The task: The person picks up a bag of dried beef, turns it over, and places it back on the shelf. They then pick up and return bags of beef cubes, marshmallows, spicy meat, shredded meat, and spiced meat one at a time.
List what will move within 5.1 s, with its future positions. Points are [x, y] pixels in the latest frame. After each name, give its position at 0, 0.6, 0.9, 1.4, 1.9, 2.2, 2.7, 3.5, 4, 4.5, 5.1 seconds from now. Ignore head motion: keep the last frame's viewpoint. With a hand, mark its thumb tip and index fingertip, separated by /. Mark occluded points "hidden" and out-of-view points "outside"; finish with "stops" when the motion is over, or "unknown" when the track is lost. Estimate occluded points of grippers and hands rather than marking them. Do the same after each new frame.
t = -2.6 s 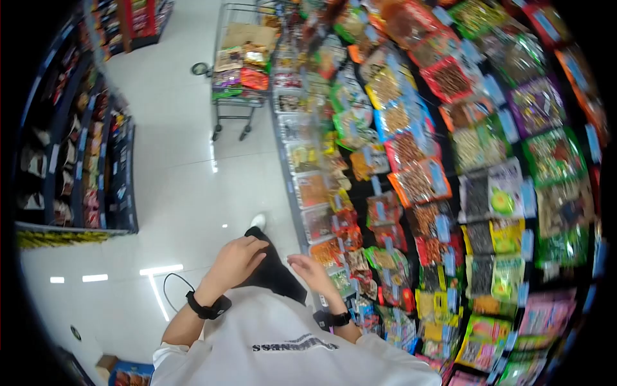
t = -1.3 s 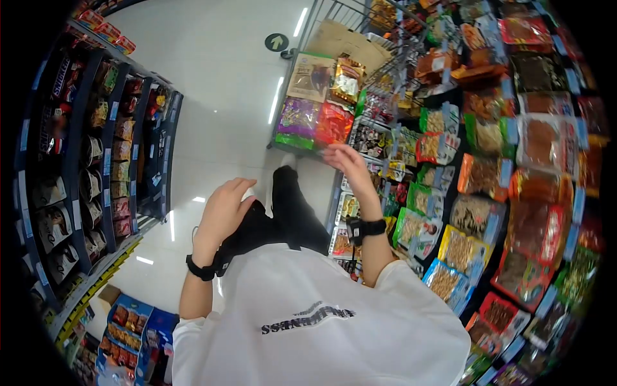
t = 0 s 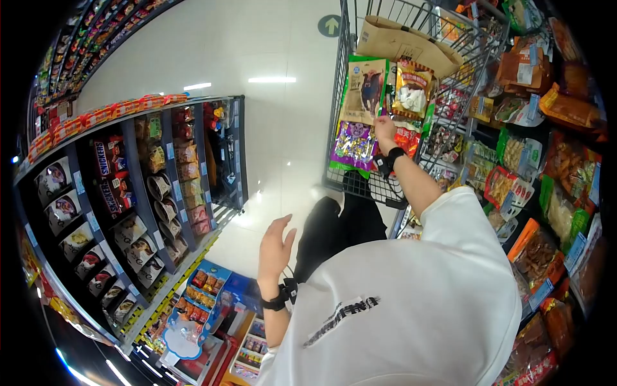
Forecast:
brown dried beef bag with bull picture: [364, 91] [415, 142] [404, 243] [322, 295] [327, 359] [322, 365] outside outside outside outside outside
left hand: [293, 230]/[290, 218] [263, 222]/[266, 209] [268, 233]/[277, 221] [306, 272]/[317, 267] [314, 352]/[322, 349] [310, 363]/[317, 359] outside outside outside outside outside
right hand: [375, 118]/[376, 119] [416, 163]/[416, 163] [380, 265]/[382, 262] [308, 342]/[312, 337] [305, 361]/[308, 359] [305, 367]/[309, 365] outside outside outside outside outside

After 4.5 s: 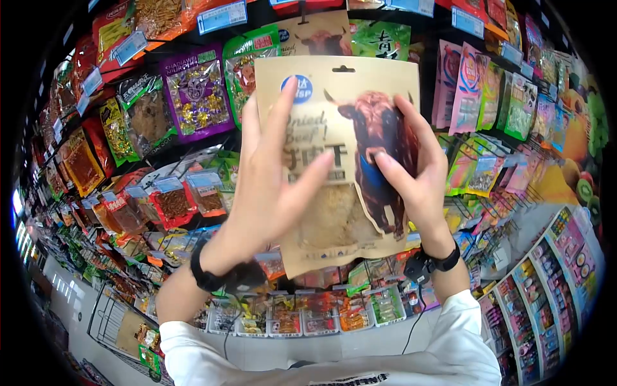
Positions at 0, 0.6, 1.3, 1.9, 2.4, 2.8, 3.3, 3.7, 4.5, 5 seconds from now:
brown dried beef bag with bull picture: [339, 162] [314, 83] [311, 75] [313, 76] [312, 75] [318, 71] [305, 81] stops
left hand: [324, 157]/[292, 83] [307, 48]/[279, 15] [300, 37]/[275, 11] [299, 36]/[275, 15] [302, 60]/[283, 27] [305, 88]/[283, 54] [261, 316]/[262, 305] outside outside [134, 384]/[135, 385]
right hand: [377, 156]/[396, 101] [336, 46]/[357, 16] [331, 38]/[350, 11] [331, 38]/[348, 13] [326, 57]/[339, 29] [336, 85]/[345, 51] [364, 266]/[352, 239] [205, 380]/[199, 377] [144, 374]/[143, 374] [158, 360]/[159, 359]

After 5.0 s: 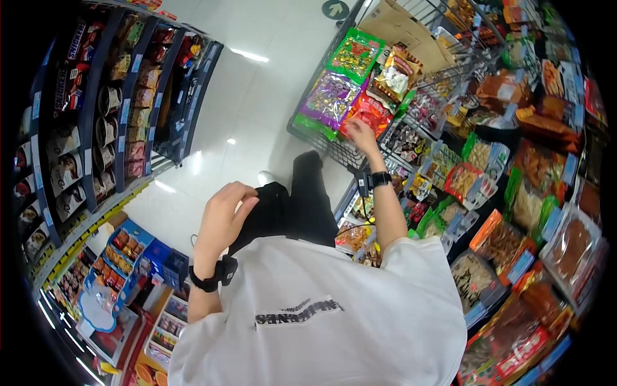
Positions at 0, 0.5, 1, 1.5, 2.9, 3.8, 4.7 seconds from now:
purple bag of beef cubes: [331, 99] [329, 98] [353, 109] [329, 146] [282, 362] [297, 338] [288, 356]
left hand: [254, 200]/[252, 197] [236, 187]/[233, 181] [223, 123]/[226, 114] [252, 133]/[272, 98] [266, 367]/[279, 366] [290, 347]/[299, 341] [297, 376]/[321, 383]
right hand: [346, 126]/[347, 119] [334, 114]/[338, 114] [360, 120]/[358, 120] [312, 186]/[316, 188] [269, 376]/[280, 375] [279, 356]/[295, 356] [290, 367]/[301, 374]

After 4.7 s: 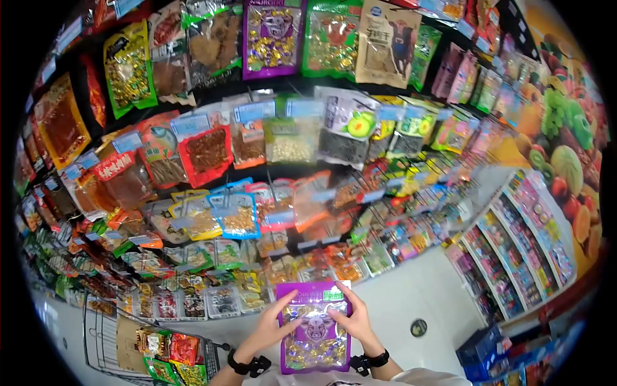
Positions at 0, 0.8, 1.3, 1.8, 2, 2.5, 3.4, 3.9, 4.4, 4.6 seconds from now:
purple bag of beef cubes: [314, 327] [308, 93] [290, 33] [291, 26] [291, 27] [283, 31] [277, 37] stops
left hand: [304, 317]/[292, 282] [301, 51]/[290, 19] outside outside outside outside [305, 228]/[305, 216] outside outside outside
right hand: [329, 312]/[338, 284] [340, 53]/[352, 21] outside outside outside [296, 10]/outside [322, 194]/[310, 179] [264, 352]/[258, 350] outside [199, 381]/[193, 378]

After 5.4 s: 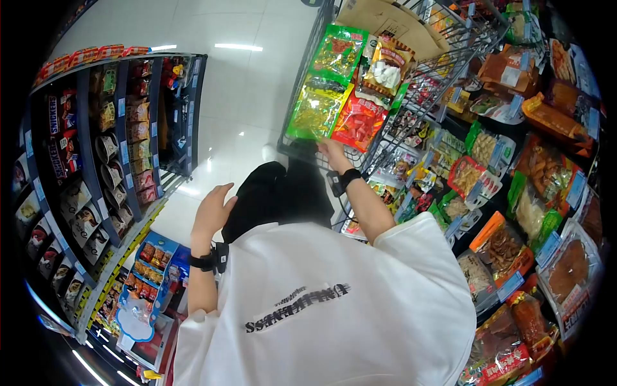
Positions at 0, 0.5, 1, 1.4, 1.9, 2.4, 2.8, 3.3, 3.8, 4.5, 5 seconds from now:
yellow and green bag of beef cubes: [317, 110] [321, 115] [308, 142] [259, 167] [293, 296] [297, 355] outside outside outside hidden outside
left hand: [234, 197]/[231, 184] [237, 168]/[238, 153] [246, 132]/[249, 102] [232, 163]/[253, 152] [285, 293]/[290, 281] [284, 358]/[296, 356] outside outside unknown
right hand: [320, 140]/[318, 139] [326, 139]/[328, 134] [284, 169]/[290, 158] [260, 242]/[267, 241] [280, 315]/[289, 310] [276, 352]/[285, 354] outside outside unknown

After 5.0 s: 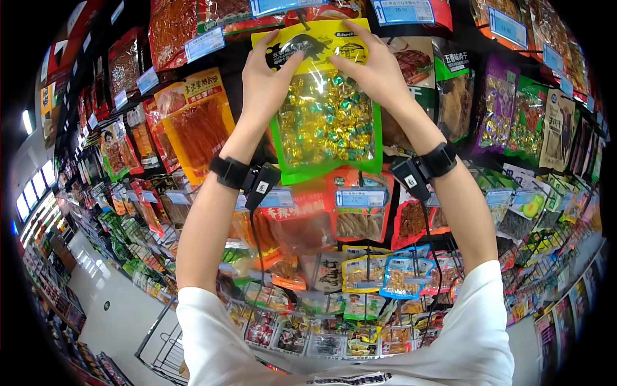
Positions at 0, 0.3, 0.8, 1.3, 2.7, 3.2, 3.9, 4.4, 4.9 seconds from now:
left hand: [302, 56]/[275, 33] [316, 78]/[287, 51] [310, 113]/[289, 79] [246, 277]/[246, 255] outside outside outside outside outside
right hand: [333, 59]/[348, 22] [337, 85]/[350, 50] [347, 117]/[352, 75] [328, 273]/[324, 246] outside outside outside outside outside

